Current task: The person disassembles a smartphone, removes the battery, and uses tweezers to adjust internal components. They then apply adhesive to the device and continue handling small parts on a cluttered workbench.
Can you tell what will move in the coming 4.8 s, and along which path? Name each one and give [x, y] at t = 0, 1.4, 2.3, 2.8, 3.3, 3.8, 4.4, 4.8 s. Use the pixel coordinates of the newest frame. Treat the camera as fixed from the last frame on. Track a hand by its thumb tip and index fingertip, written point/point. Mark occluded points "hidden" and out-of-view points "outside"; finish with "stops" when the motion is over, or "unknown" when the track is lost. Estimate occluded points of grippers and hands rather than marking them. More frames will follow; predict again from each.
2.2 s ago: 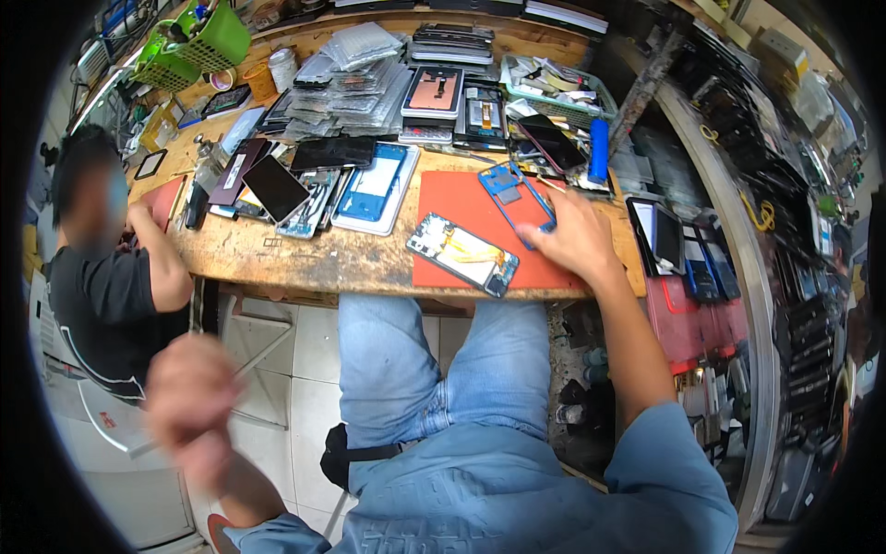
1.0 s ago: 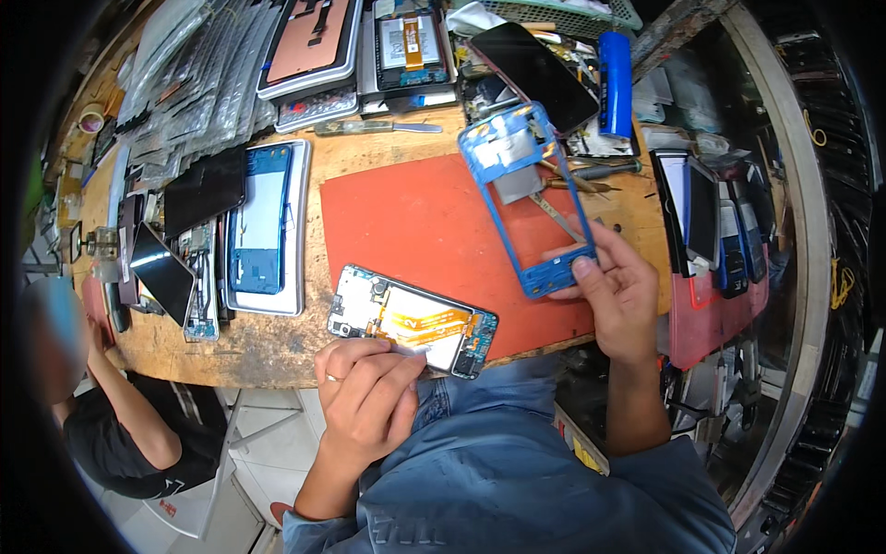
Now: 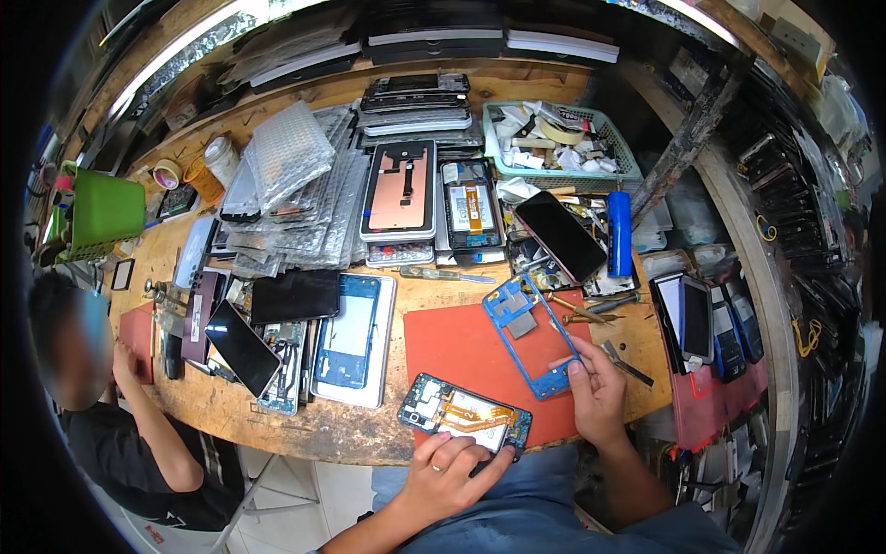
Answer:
opened smartphone with orange flex cables: [464, 414] [465, 405] [457, 394] stops
small blue circuit board: [519, 427] [515, 418] [492, 437] [493, 436] [498, 434] [503, 432] [501, 433] [482, 438]
left hand: [487, 465]/[506, 454] [482, 465]/[509, 434] [482, 461]/[470, 435] [484, 453]/[473, 430] [480, 448]/[477, 432] [483, 448]/[482, 437] [477, 447]/[480, 444] [471, 458]/[469, 430]
right hand: [569, 365]/[566, 339] [561, 363]/[556, 342] [566, 375]/[570, 351] [562, 381]/[565, 363] [558, 385]/[560, 367] [557, 386]/[556, 371] [525, 427]/[520, 412] [509, 446]/[502, 431]

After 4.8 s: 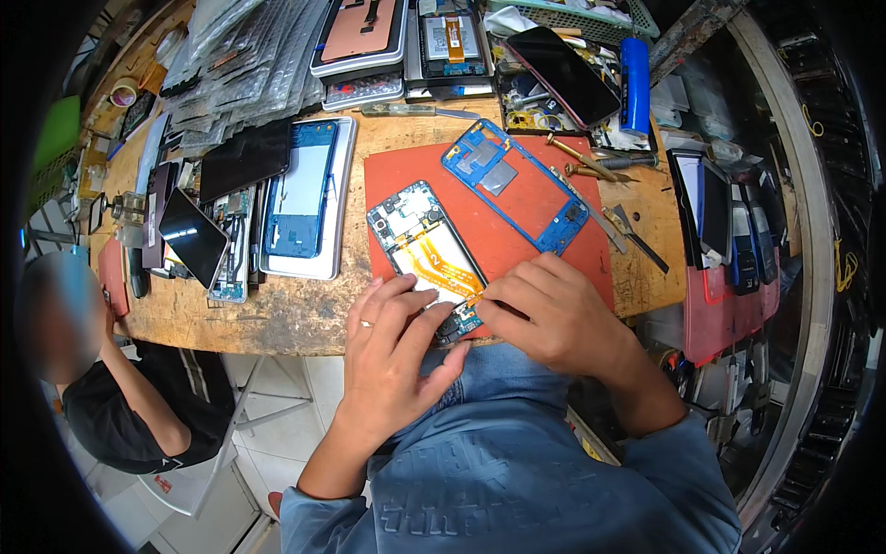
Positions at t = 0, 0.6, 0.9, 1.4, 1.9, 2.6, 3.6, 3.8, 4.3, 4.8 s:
left hand: [452, 345]/[448, 308] [469, 335]/[451, 300] [466, 334]/[458, 300] [468, 336]/[453, 308] [462, 329]/[447, 310] [465, 322]/[447, 305] [468, 323]/[448, 305] [464, 320]/[449, 303] [451, 336]/[447, 303] [443, 324]/[437, 319]
right hand: [498, 331]/[489, 310] [502, 332]/[490, 297] [505, 322]/[493, 296] [495, 322]/[489, 295] [495, 321]/[487, 293] [499, 319]/[488, 291] [503, 322]/[493, 289] [502, 316]/[489, 291] [493, 305]/[494, 293] [488, 294]/[491, 286]

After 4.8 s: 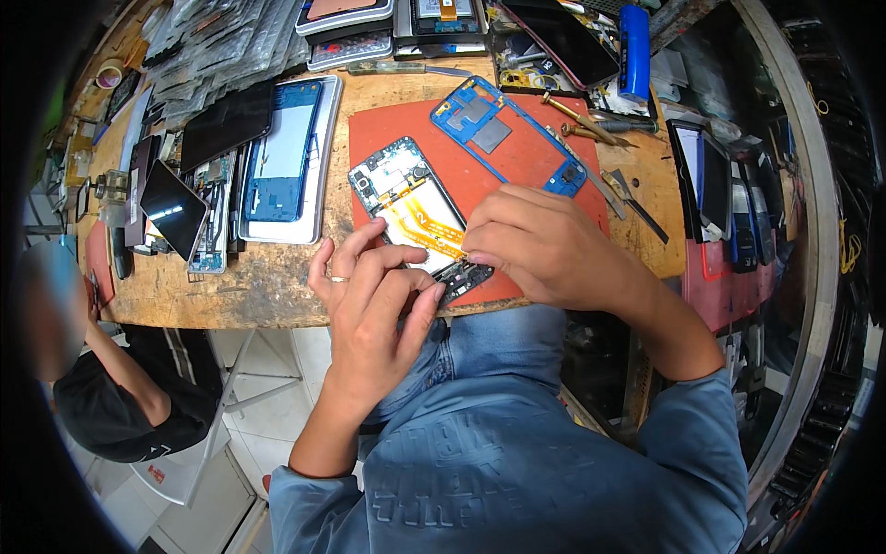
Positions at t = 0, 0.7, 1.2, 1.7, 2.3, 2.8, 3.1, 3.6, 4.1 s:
small blue circuit board: [454, 267] [438, 239] [438, 236] [448, 231] [448, 233] [443, 238] stops
left hand: [431, 292]/[425, 286] [428, 251]/[417, 231] [439, 244]/[426, 236] [448, 238]/[427, 233] [423, 245]/[420, 237] [411, 249]/[411, 238] [389, 246]/[394, 232] [390, 272]/[378, 242] [430, 262]/[421, 236]
right hand: [479, 259]/[483, 250] [461, 223]/[472, 223] [462, 224]/[473, 223] [472, 229]/[464, 222] [467, 236]/[472, 225] [475, 232]/[476, 227] [473, 235]/[480, 229] [474, 229]/[481, 226] [466, 232]/[475, 227]

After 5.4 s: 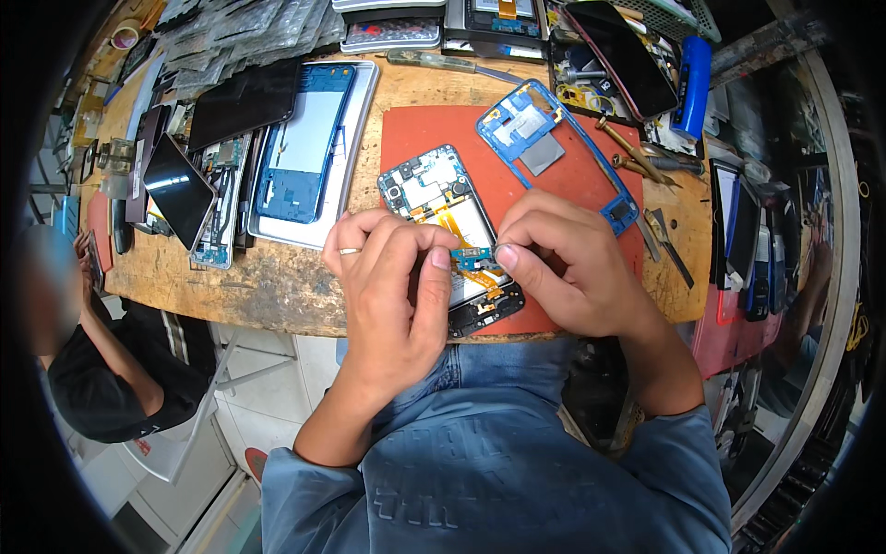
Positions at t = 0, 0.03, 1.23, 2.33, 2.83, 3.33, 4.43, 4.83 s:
small blue circuit board: [473, 259] [474, 256] [471, 251] [474, 260] [472, 258] [471, 261] [493, 282] [493, 270]
left hand: [440, 260]/[445, 248] [443, 261]/[445, 248] [462, 264]/[450, 253] [463, 273]/[450, 249] [464, 273]/[452, 251] [458, 276]/[451, 257] [454, 292]/[453, 289] [468, 286]/[463, 268]
right hand: [502, 258]/[515, 257] [502, 256]/[515, 255] [499, 250]/[508, 248] [501, 251]/[510, 248] [500, 255]/[510, 250] [499, 266]/[512, 256] [517, 289]/[512, 264] [515, 278]/[513, 262]

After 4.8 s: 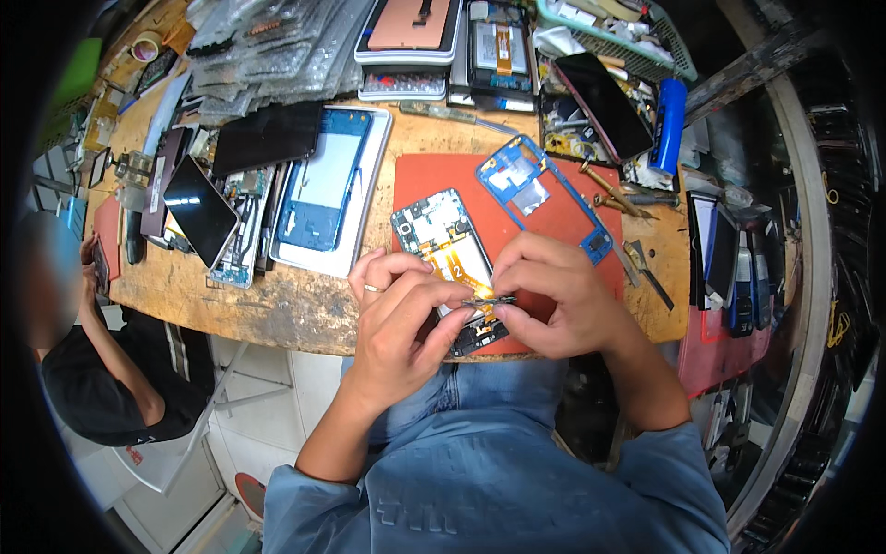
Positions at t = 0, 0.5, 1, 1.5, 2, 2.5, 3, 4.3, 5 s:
small blue circuit board: [489, 301] [498, 291] [510, 276] [517, 278] [519, 273] [522, 277] hidden [541, 275] hidden
small cleaning brush with pale head: hidden hidden hidden hidden hidden hidden hidden [152, 119] [145, 97]
left hand: [466, 315]/[463, 298] [489, 294]/[486, 282] [502, 284]/[497, 268] [508, 289]/[505, 273] [506, 284]/[504, 269] [518, 290]/[517, 270] [515, 279]/[517, 259] [539, 285]/[535, 270] [531, 260]/[533, 244]
right hand: [508, 308]/[507, 293] [536, 278]/[533, 243] unknown

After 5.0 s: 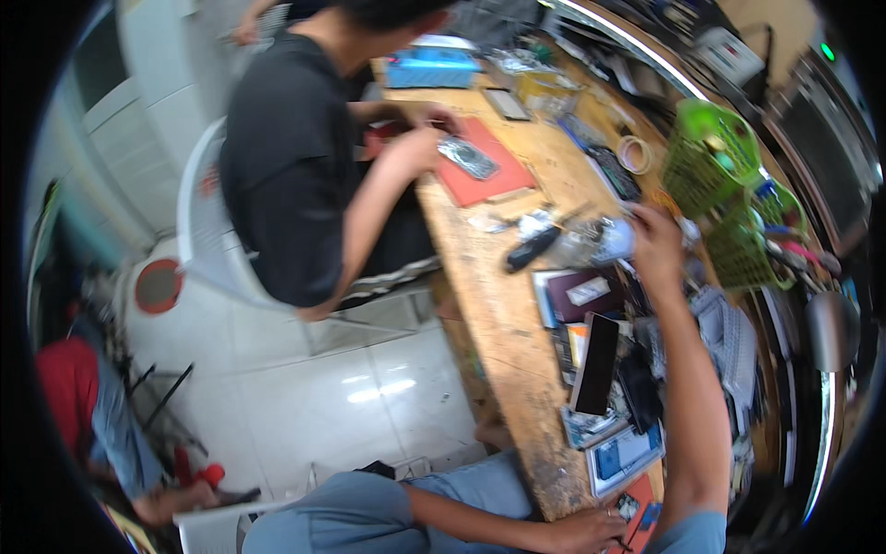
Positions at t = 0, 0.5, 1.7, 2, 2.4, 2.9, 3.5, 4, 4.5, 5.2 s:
small cleaning brush with pale head: [626, 215] [692, 440] [599, 544] [596, 542] [596, 544] [589, 544] [597, 544] [587, 548] stops
left hand: [613, 545]/[620, 540] [605, 529]/[609, 524] [597, 533]/[602, 531] [597, 533]/[600, 532] [594, 537]/[596, 536] stops
right hand: [634, 222]/[631, 211] [700, 458]/[703, 450] [608, 542]/[620, 536] [603, 541]/[614, 535] stops

